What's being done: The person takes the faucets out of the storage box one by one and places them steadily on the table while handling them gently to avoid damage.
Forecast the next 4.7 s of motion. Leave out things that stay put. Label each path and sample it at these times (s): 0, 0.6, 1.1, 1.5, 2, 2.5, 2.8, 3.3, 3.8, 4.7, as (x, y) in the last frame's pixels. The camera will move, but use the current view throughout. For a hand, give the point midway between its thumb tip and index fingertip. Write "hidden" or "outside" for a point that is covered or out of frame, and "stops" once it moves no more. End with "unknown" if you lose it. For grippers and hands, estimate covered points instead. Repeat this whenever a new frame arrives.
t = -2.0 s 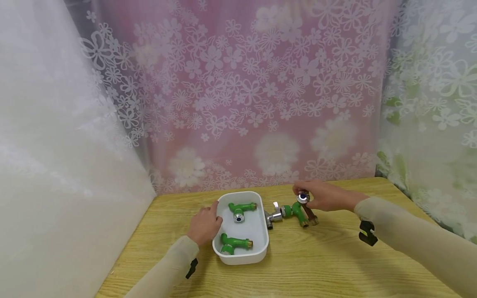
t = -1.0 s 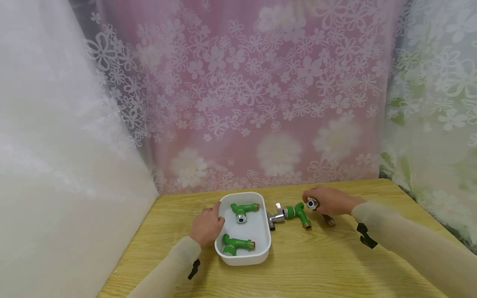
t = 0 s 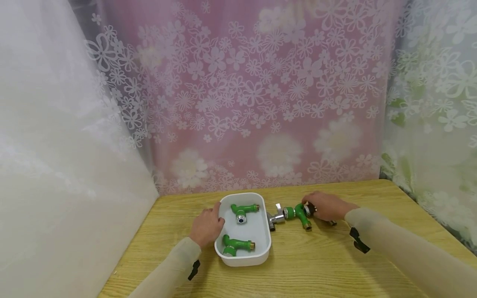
right hand: (312, 208) (311, 208) (310, 207) (304, 206) (285, 206) (264, 208) (257, 207) (250, 207) (243, 213) (245, 223)

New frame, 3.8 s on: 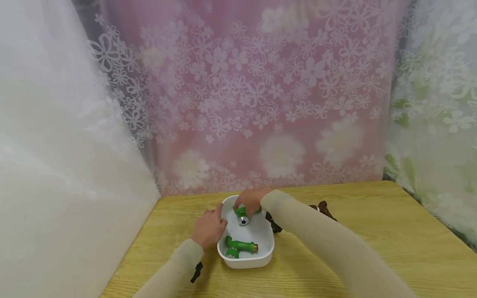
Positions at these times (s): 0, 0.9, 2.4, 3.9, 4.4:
green faucet: (243, 213) (242, 219) (243, 216) (293, 209) (314, 202)
right hand: (246, 214) (247, 224) (243, 221) (292, 215) (314, 206)

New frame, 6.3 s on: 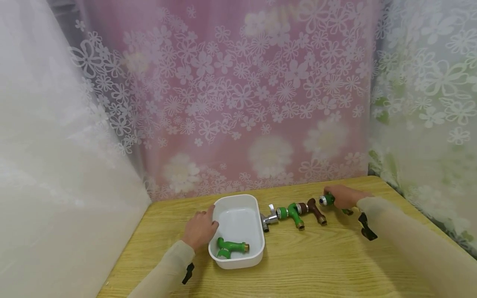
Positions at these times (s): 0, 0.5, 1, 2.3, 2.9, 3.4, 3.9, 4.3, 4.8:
right hand: (335, 200) (333, 202) (332, 201) (328, 198) (297, 202) (271, 212) (249, 221) (238, 233) (231, 244)

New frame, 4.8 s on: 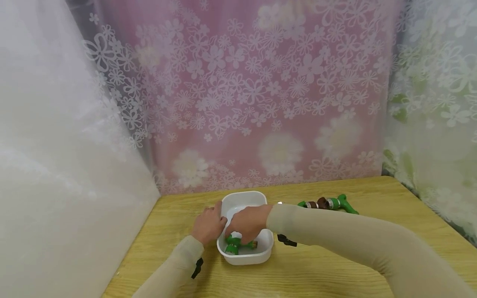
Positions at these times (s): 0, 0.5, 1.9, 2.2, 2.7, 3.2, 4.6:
green faucet: (237, 244) (237, 244) (239, 241) (241, 237) (253, 228) (276, 215) (327, 195)
right hand: (239, 241) (239, 247) (242, 242) (245, 239) (258, 231) (279, 218) (328, 197)

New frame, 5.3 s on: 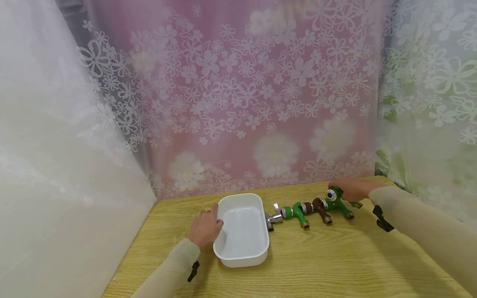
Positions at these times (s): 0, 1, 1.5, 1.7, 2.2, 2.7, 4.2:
green faucet: (339, 194) (354, 196) (356, 198) (355, 199) (355, 200) (355, 200) hidden
right hand: (338, 193) (353, 194) (356, 196) (356, 196) (355, 196) (357, 196) (338, 204)

